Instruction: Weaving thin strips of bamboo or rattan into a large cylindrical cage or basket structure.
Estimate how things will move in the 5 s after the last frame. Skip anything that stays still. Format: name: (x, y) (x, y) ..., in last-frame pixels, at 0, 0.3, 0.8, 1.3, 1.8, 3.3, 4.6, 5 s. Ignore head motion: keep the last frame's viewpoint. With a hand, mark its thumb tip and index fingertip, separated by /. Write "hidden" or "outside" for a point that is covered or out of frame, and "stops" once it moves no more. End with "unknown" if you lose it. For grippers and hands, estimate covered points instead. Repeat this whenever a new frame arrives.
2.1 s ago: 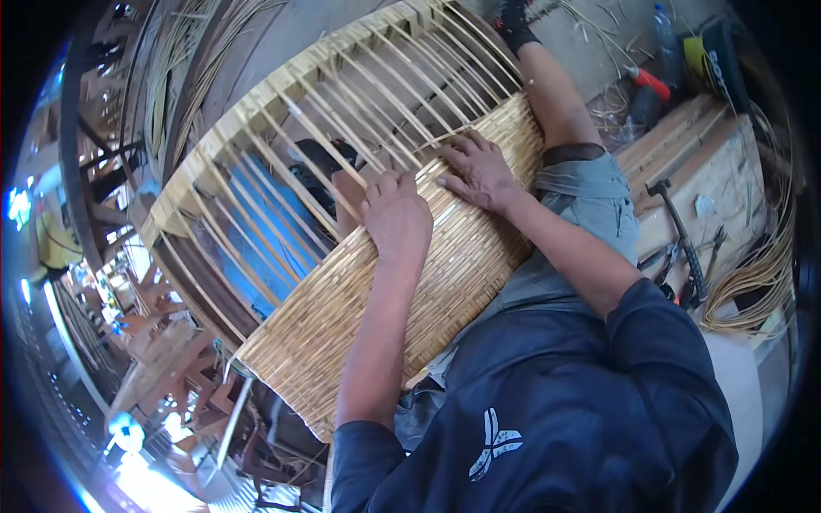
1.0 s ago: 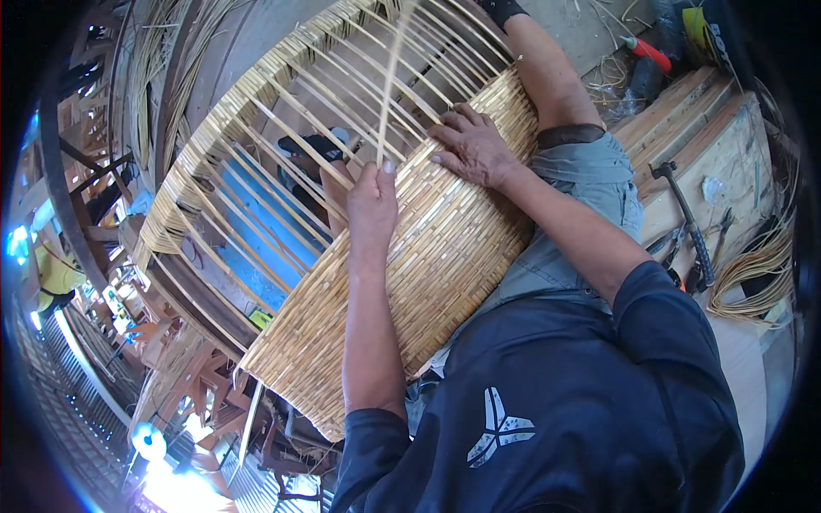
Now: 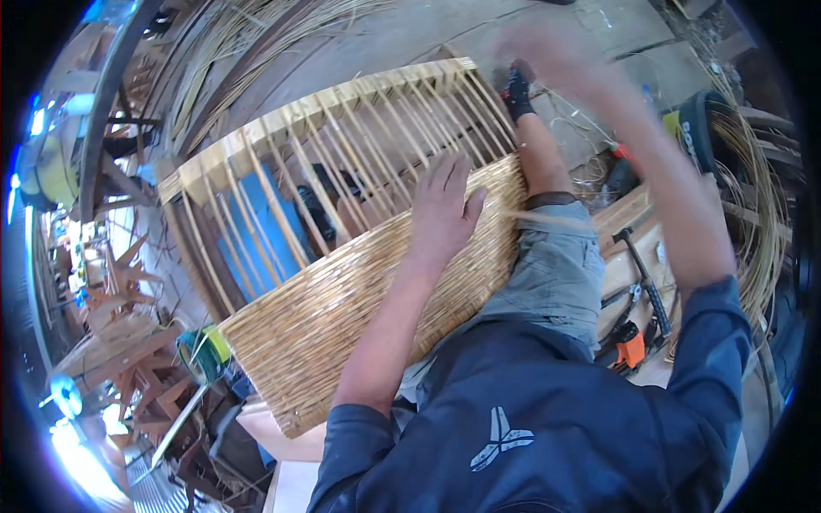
long thin rattan strip: (545, 219) (393, 188) (525, 183) (533, 196) (497, 202) (366, 193) (289, 213) (304, 192)
left hand: (481, 195)/(461, 162) (367, 199)/(359, 205) (373, 195)/(366, 199) (424, 232)/(399, 217) (361, 194)/(348, 188) (260, 227)/(254, 227) (187, 276)/(195, 272) (143, 278)/(151, 273)
right hand: (525, 56)/(516, 50) (405, 180)/(421, 176) (414, 187)/(418, 183) (429, 172)/(434, 174) (398, 196)/(406, 194) (293, 220)/(296, 212) (408, 111)/(397, 125) (472, 163)/(486, 166)

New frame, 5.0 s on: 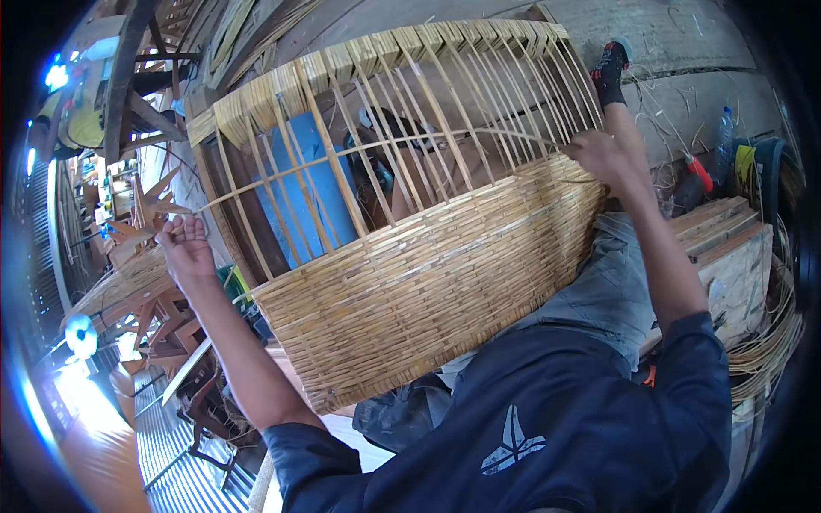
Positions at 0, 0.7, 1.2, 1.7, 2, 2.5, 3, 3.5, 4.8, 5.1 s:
long thin rattan strip: (372, 145) (331, 167) (351, 156) (341, 151) (334, 166) (352, 207) (352, 190) (341, 213) (332, 237) (336, 225)
hammer with patterned grip: (693, 297) (693, 297) (693, 297) (693, 297) (693, 297) (692, 301) (691, 304) (700, 288) (537, 126) (727, 221)
left hand: (167, 230)/(177, 224) (158, 289)/(163, 287) (187, 251)/(196, 242) (163, 231)/(174, 229) (149, 268)/(154, 277) (167, 342)/(171, 337) (209, 263)/(199, 259) (235, 255)/(223, 255) (249, 265)/(241, 280) (243, 271)/(234, 265)
right hand: (563, 144)/(576, 151) (522, 160)/(507, 153) (520, 92)/(510, 83) (502, 119)/(519, 121) (484, 145)/(493, 142) (519, 207)/(516, 180) (682, 319)/(682, 318) (696, 292)/(700, 287) (518, 96)/(500, 98) (738, 164)/(735, 164)

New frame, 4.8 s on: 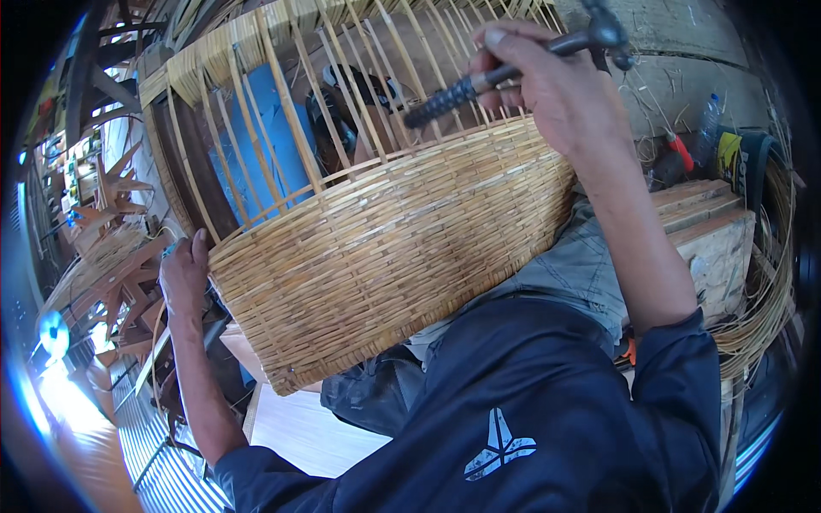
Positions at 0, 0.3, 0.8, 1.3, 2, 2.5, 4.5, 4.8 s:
long thin rattan strip: (289, 199) (289, 187) (301, 155) (336, 150) (305, 176) (282, 197) stops
hammer with patterned grip: (526, 62) (730, 200) (684, 302) (690, 307) stops
flat dark metal blade tool: hidden hidden hidden hidden hidden hidden (673, 319) (592, 277)
left hand: (199, 233)/(192, 251) (195, 241)/(186, 236) (183, 225)/(171, 235) (294, 169)/(284, 154) (367, 193)/(345, 155) (475, 165)/(456, 124) (537, 230)/(523, 188) (408, 185)/(373, 145)
right hand: (505, 30)/(482, 33) (735, 141)/(729, 141) (667, 298)/(671, 304) (681, 328)/(680, 327) (665, 343)/(663, 343) (663, 340)/(662, 345) (692, 315)/(695, 311) (645, 245)/(628, 236)

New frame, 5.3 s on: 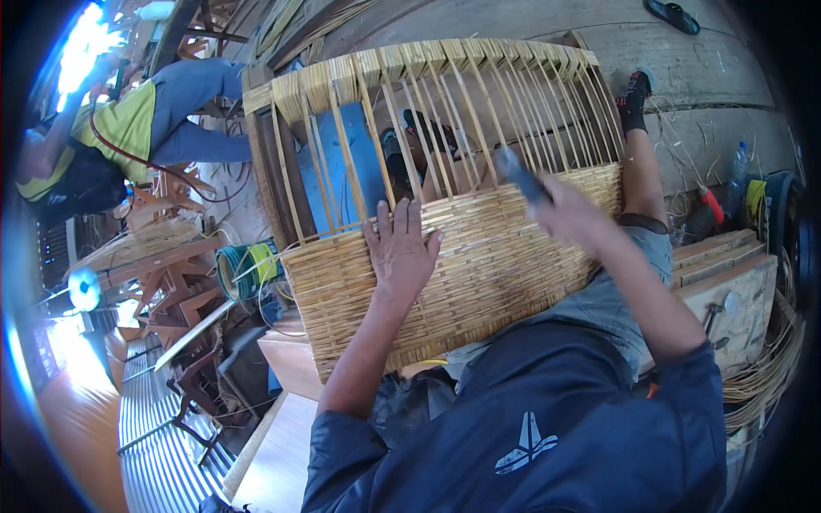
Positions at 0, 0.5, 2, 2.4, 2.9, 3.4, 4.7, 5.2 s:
flat dark metal blade tool: (529, 183) (499, 107) (378, 164) (370, 204) (332, 172) (365, 193) (696, 244) (668, 372)
left hand: (437, 234)/(411, 202) (435, 242)/(413, 207) (294, 238)/(279, 247) (282, 250)/(275, 248) (280, 225)/(278, 243) (284, 231)/(278, 240) (548, 185)/(542, 169) (549, 187)/(541, 168)
right hand: (533, 208)/(531, 190) (507, 129)/(522, 147) (394, 175)/(405, 185) (384, 189)/(395, 200) (339, 170)/(355, 184) (384, 192)/(407, 205) (689, 280)/(689, 278) (694, 344)/(693, 349)

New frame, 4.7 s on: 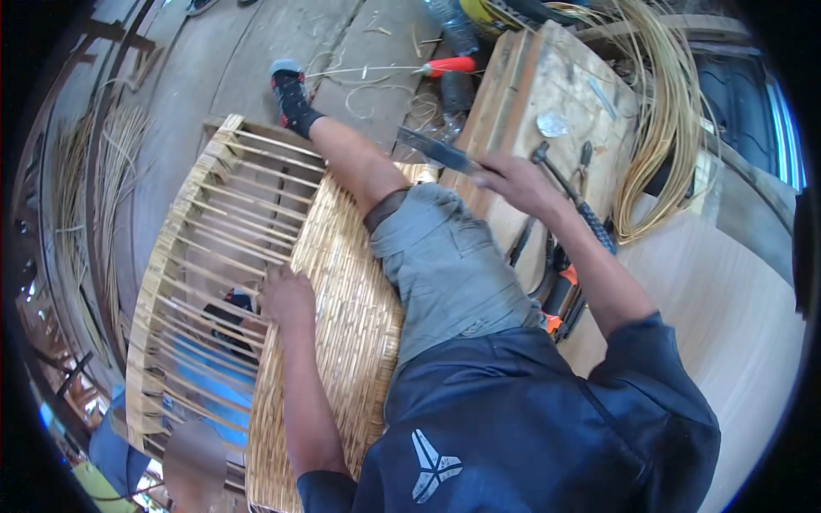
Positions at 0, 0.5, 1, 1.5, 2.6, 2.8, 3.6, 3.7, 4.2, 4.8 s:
flat dark metal blade tool: (443, 153) (559, 253) stops
small glue applicator stick: hidden hidden hidden hidden (585, 160) (573, 143) (536, 142) (537, 143) (538, 147) (541, 153)
small clear cup of white glue: (552, 124) (552, 124) (552, 124) (552, 124) (552, 124) (552, 124) (532, 141) stops
left hand: (299, 276)/(285, 268) (300, 278)/(282, 271) (306, 285)/(282, 270) (306, 291)/(282, 274) (308, 268)/(282, 254) (436, 190)/(415, 152) (527, 162)/(516, 131) stops
right hand: (477, 184)/(479, 176) (558, 201)/(564, 200) (435, 136)/(436, 137) (408, 112)/(411, 113) (583, 163)/(582, 157) (583, 154)/(581, 144) (549, 152)/(546, 149) (544, 156)/(539, 151) (552, 157)/(546, 153) (551, 157)/(540, 149)

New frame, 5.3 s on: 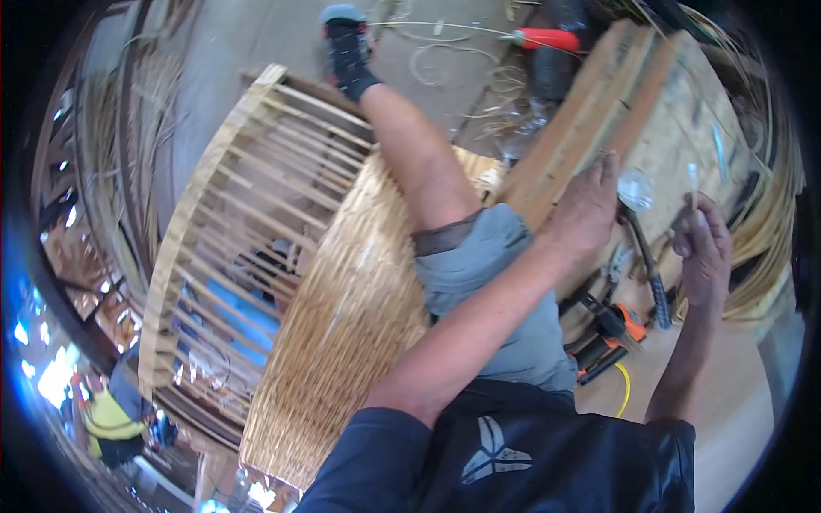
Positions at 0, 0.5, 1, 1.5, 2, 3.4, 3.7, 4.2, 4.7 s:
small glue applicator stick: (694, 190) (338, 150) (378, 188) (371, 191) (368, 192) (362, 192) (372, 178) (328, 236) (310, 274)
left hand: (599, 202)/(604, 156) (324, 200)/(327, 198) (352, 191)/(352, 191) (350, 191)/(350, 192) (348, 186)/(344, 190) (344, 178)/(346, 194) (356, 176)/(348, 194) (268, 235)/(267, 236) (286, 296)/(281, 270)
right hand: (691, 209)/(679, 195) (356, 165)/(358, 159) (383, 193)/(386, 188) (380, 197)/(383, 192) (378, 198)/(380, 195) (372, 198)/(372, 193) (382, 189)/(383, 183) (346, 239)/(340, 230) (325, 275)/(321, 270)

